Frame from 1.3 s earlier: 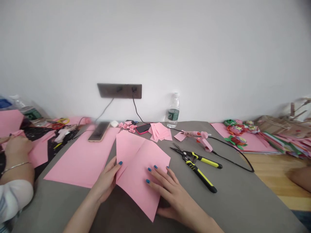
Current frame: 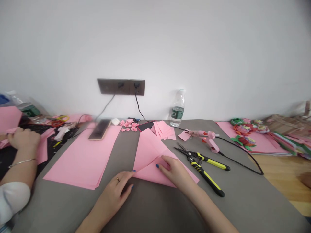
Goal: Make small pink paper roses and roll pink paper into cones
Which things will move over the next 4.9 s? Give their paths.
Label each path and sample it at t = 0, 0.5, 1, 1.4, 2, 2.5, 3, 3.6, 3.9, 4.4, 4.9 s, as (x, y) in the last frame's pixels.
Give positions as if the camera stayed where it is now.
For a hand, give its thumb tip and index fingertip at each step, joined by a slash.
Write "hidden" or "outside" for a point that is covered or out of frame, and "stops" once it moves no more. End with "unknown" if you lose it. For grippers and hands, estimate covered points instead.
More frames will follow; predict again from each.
left hand: (128, 183)/(136, 173) (124, 187)/(136, 180) (129, 189)/(139, 179) (126, 196)/(137, 181) (137, 187)/(143, 175) (146, 187)/(149, 171) (148, 192)/(150, 170) (149, 192)/(151, 170) (150, 192)/(151, 169) (150, 194)/(150, 170) (124, 198)/(133, 178)
right hand: (161, 166)/(168, 169) (160, 165)/(163, 169) (160, 163)/(165, 166) (161, 163)/(164, 167) (163, 161)/(161, 162) (165, 160)/(165, 162) (165, 159)/(164, 161) (164, 159)/(163, 160) (164, 159)/(160, 160) (151, 191)/(146, 169) (151, 191)/(147, 170)

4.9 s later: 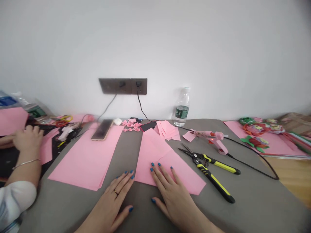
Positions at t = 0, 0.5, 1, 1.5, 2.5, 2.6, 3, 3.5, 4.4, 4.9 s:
left hand: (127, 200)/(136, 180) (129, 199)/(140, 182) (126, 199)/(138, 185) (126, 200)/(139, 184) (143, 199)/(147, 177) (144, 199)/(148, 177) (146, 216)/(148, 181) (139, 223)/(146, 183) (140, 205)/(145, 183) (144, 206)/(144, 185)
right hand: (155, 193)/(150, 171) (157, 192)/(150, 171) (158, 194)/(150, 173) (158, 192)/(152, 173) (154, 196)/(151, 170) (154, 197)/(150, 171) (154, 201)/(146, 176) (155, 201)/(144, 175) (165, 207)/(151, 186) unknown

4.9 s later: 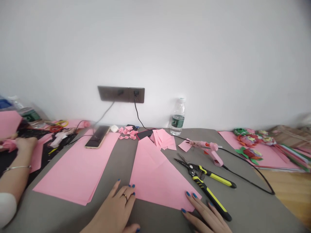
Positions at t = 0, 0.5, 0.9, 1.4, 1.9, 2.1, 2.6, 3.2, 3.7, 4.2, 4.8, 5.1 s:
pink paper sheet: (157, 175) (158, 176) (156, 175) (156, 175) (155, 171) stops
left hand: (136, 224)/(137, 198) (147, 204)/(151, 193) (151, 196)/(155, 196) (139, 199)/(147, 203) (134, 195)/(143, 189) (138, 208)/(142, 187) (143, 208)/(143, 184) (142, 231)/(142, 201) (143, 231)/(143, 200) (141, 230)/(141, 199) (131, 225)/(132, 195) (129, 223)/(130, 194)

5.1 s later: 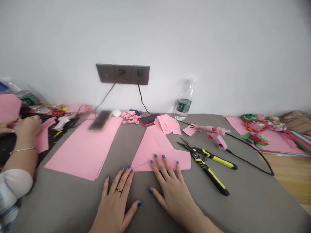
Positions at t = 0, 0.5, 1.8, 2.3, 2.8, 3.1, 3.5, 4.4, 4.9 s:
left hand: (134, 195)/(134, 172) (128, 193)/(130, 172) (152, 194)/(150, 167) (153, 196)/(150, 167) (152, 197)/(150, 169) (152, 199)/(148, 170) (144, 195)/(144, 174) (148, 189)/(146, 170) (136, 162)/(135, 147)
right hand: (154, 184)/(150, 162) (154, 183)/(150, 162) (161, 182)/(151, 161) (163, 195)/(156, 169) (187, 189)/(190, 168) (166, 188)/(157, 164) (152, 190)/(144, 166) (167, 186)/(159, 173) (171, 186)/(163, 174)

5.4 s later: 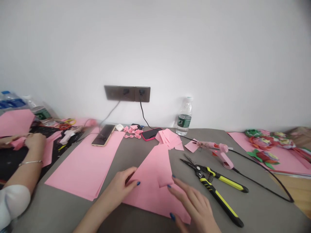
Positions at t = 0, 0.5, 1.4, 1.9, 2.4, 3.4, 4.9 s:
pink paper sheet: (155, 184) (166, 191) (167, 190) (167, 189) (168, 188) (168, 191) (168, 189)
left hand: (140, 179)/(145, 178) (145, 177)/(152, 172) (141, 207)/(155, 195) (141, 204)/(153, 197) (139, 201)/(151, 191) (151, 196)/(157, 187) (136, 194)/(149, 177)
right hand: (177, 202)/(167, 183) (167, 156)/(164, 162) (160, 171)/(152, 167) (165, 195)/(153, 185) (168, 188)/(157, 180) (156, 166)/(147, 162) (141, 202)/(137, 176)

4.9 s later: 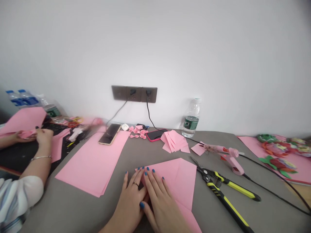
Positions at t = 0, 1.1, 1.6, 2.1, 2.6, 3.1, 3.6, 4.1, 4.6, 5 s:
pink paper sheet: (174, 190) (169, 190) (169, 196) (170, 207) (178, 207) (177, 206) (175, 205) stops
left hand: (141, 193)/(154, 177) (141, 190)/(153, 179) (144, 192)/(151, 186) (143, 185)/(146, 187) (145, 189)/(152, 186) (134, 197)/(144, 183) (142, 208)/(145, 185) (136, 197)/(145, 177) (136, 196)/(142, 179) (134, 196)/(138, 177)
right hand: (146, 201)/(143, 175) (174, 173)/(175, 159) (178, 169)/(173, 172) (179, 201)/(165, 197) (160, 206)/(156, 187) (148, 212)/(149, 183) (151, 216)/(150, 184) (152, 214)/(149, 182) (154, 214)/(151, 185) (154, 214)/(151, 185)

